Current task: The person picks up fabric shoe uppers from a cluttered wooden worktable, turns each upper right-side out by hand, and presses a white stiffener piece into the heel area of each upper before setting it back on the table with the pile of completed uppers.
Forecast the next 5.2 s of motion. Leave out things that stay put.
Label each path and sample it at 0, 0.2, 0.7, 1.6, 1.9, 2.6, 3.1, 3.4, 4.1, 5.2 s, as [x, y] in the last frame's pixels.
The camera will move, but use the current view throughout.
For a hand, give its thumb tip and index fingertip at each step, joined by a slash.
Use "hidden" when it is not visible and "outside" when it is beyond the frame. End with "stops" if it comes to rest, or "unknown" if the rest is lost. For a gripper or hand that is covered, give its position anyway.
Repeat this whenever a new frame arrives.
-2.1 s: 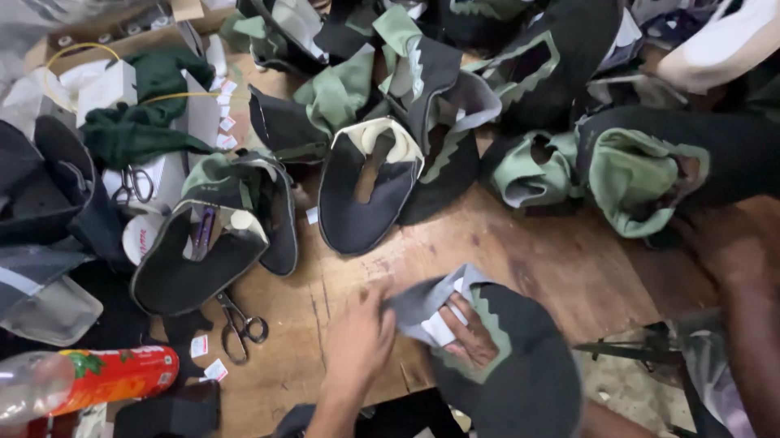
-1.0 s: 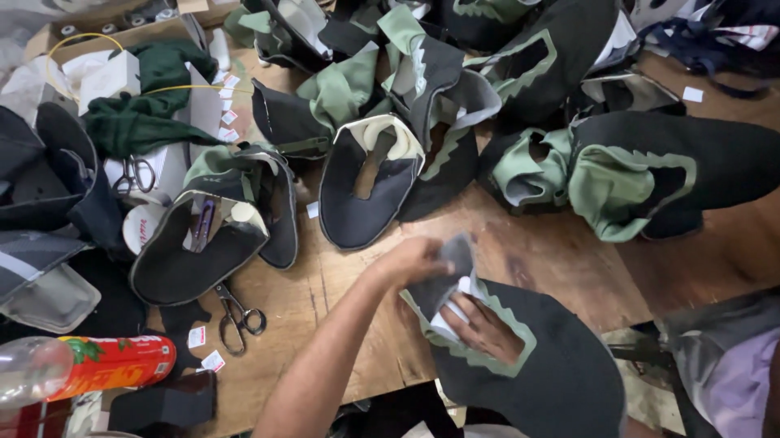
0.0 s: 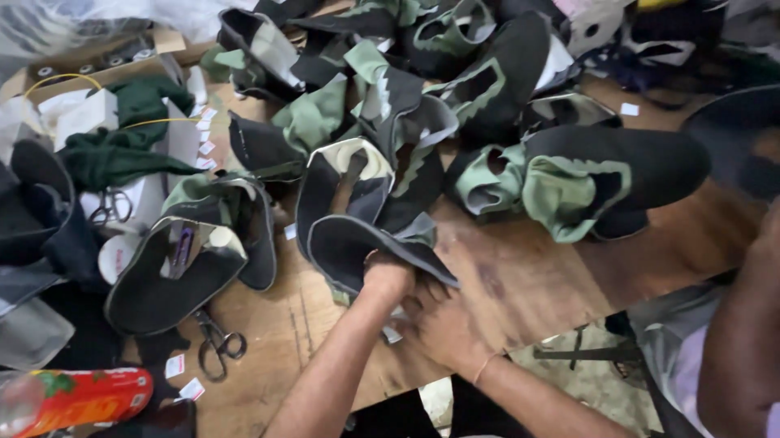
black shoe upper with green trim: [375, 255] [374, 253] [383, 282] [376, 281] [379, 282] [384, 290] [387, 295] [381, 298] [384, 263] [402, 342]
left hand: [406, 274]/[407, 264] [405, 260]/[402, 254] [392, 307]/[398, 297] [393, 301]/[393, 294] [395, 290]/[398, 287] [400, 299]/[409, 290] [396, 299]/[402, 282] [387, 313]/[386, 289] [399, 338]/[400, 342] [385, 393]/[381, 351]
right hand: [398, 326]/[401, 295] [394, 324]/[398, 292] [397, 331]/[394, 311] [386, 333]/[398, 318] [386, 332]/[394, 315] [386, 353]/[395, 309] [391, 350]/[395, 318] [382, 338]/[380, 302] [376, 276]/[394, 270] unknown

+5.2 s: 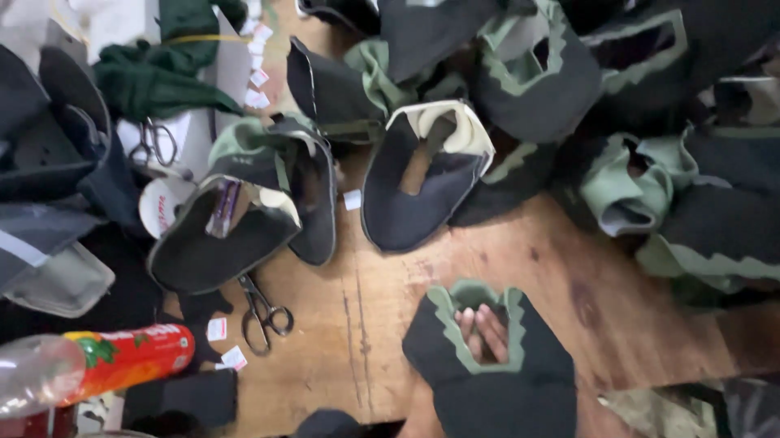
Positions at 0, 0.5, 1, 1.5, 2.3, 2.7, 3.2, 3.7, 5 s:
black shoe upper with green trim: [490, 363] [480, 349] [472, 347] [484, 329] [492, 273] [480, 289] [477, 277] [479, 265] [471, 278]
left hand: [464, 415]/[467, 372] [420, 413]/[420, 380] [466, 341]/[466, 299] [504, 349]/[504, 311] [487, 304]/[476, 282] [477, 293]/[478, 283] [471, 275]/[463, 265] [456, 266]/[452, 260] [463, 285]/[465, 276]

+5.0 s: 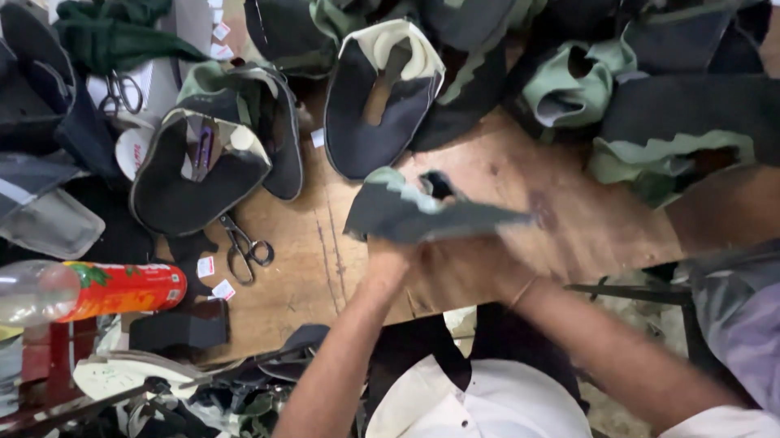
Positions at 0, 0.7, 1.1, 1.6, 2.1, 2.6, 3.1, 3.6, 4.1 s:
black shoe upper with green trim: [427, 213] [455, 194] [462, 204] [447, 226] [450, 209] [483, 228] [436, 230] [418, 230] [409, 224]
left hand: [419, 219]/[422, 213] [445, 258]/[441, 225] [466, 278]/[454, 232] [457, 284]/[441, 274] [381, 242]/[379, 205] [428, 259]/[435, 243] [450, 237]/[453, 212] [440, 231]/[436, 208] [444, 218]/[434, 216]
right hand: [448, 236]/[437, 218] [462, 202]/[452, 196] [494, 220]/[480, 220] [451, 253]/[447, 248] [428, 281]/[431, 237] [446, 270]/[441, 236] [477, 248]/[472, 230] [467, 240]/[468, 225] [446, 247]/[453, 225]

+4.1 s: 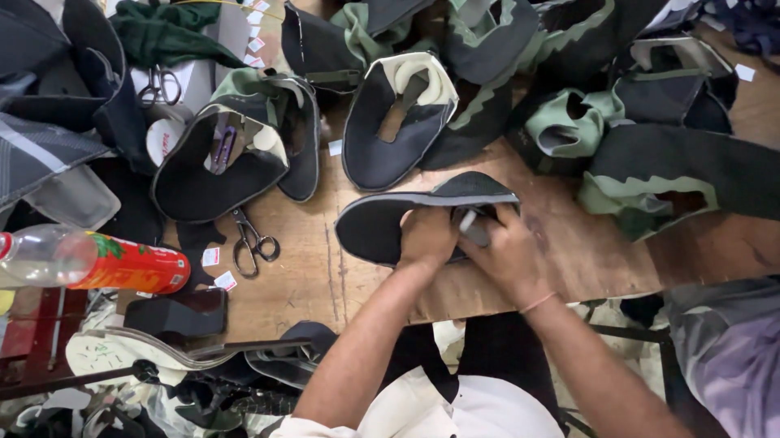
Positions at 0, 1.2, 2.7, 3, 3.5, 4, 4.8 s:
black shoe upper with green trim: [427, 215] [438, 214] [438, 211] [438, 219] [424, 224] [421, 232] [406, 225]
left hand: [459, 214]/[449, 213] [457, 219]/[457, 197] [444, 213]/[445, 196] [440, 220]/[438, 200] [444, 218]/[444, 198] [434, 221]/[436, 206] [424, 252]/[421, 224]
right hand: [462, 239]/[471, 219] [482, 227]/[476, 211] [475, 232]/[468, 220] [473, 240]/[472, 231] [449, 257]/[454, 223] [460, 251]/[454, 235] [450, 271]/[436, 242]

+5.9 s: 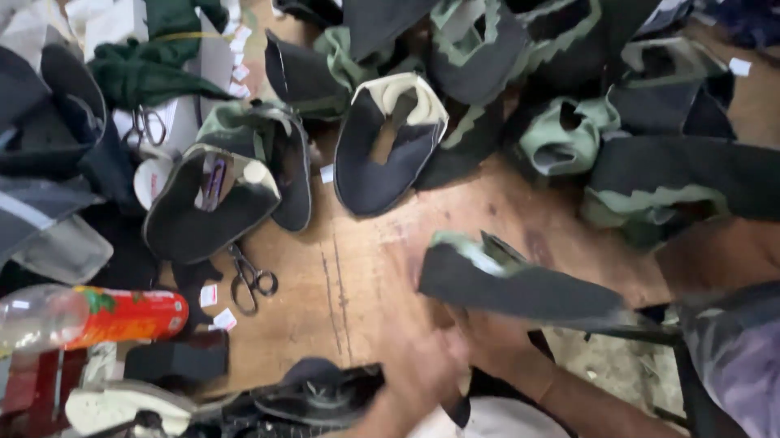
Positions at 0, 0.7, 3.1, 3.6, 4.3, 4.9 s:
black shoe upper with green trim: [506, 286] [410, 228] [514, 27] stops
black shoe upper with green trim: [386, 144] [386, 144] [386, 144] [392, 235] [485, 281] [471, 252]
left hand: [450, 339]/[449, 338] [452, 308]/[459, 276] unknown
right hand: [442, 334]/[443, 293] [419, 304]/[420, 265] [428, 199]/[427, 167] [444, 255]/[438, 245] [517, 265]/[515, 238] [466, 265]/[480, 245]

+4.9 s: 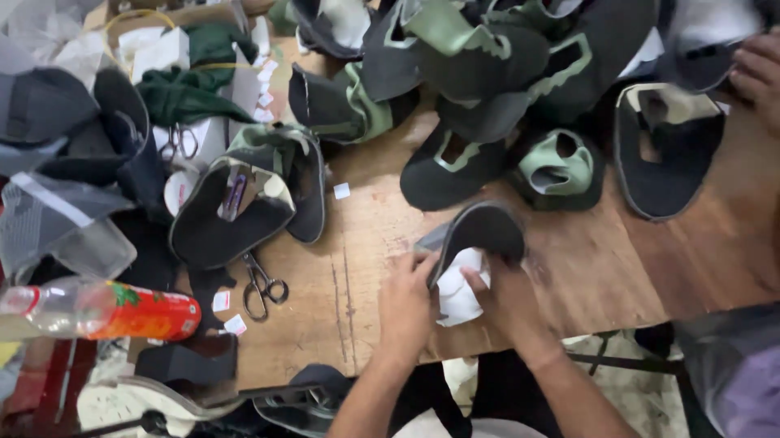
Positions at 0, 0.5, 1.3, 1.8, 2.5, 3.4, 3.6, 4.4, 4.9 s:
black shoe upper with green trim: [470, 255] [472, 250] [476, 251] [489, 265] [501, 313] [497, 317] [496, 323] [511, 305] [517, 307]
left hand: [433, 293]/[440, 261] [429, 284]/[430, 251] [433, 291]/[438, 256] [443, 305]/[449, 270] [488, 381]/[474, 317] [464, 251]/[505, 251] [462, 281]/[483, 262] [476, 264]/[473, 253] [481, 269]/[479, 268]
right hand: [467, 271]/[482, 254] [472, 282]/[478, 270] [481, 268]/[490, 251] [503, 301]/[504, 280] [473, 336]/[465, 299] [478, 323]/[469, 291] [484, 323]/[495, 289] [489, 270]/[515, 257] [494, 272]/[530, 260]

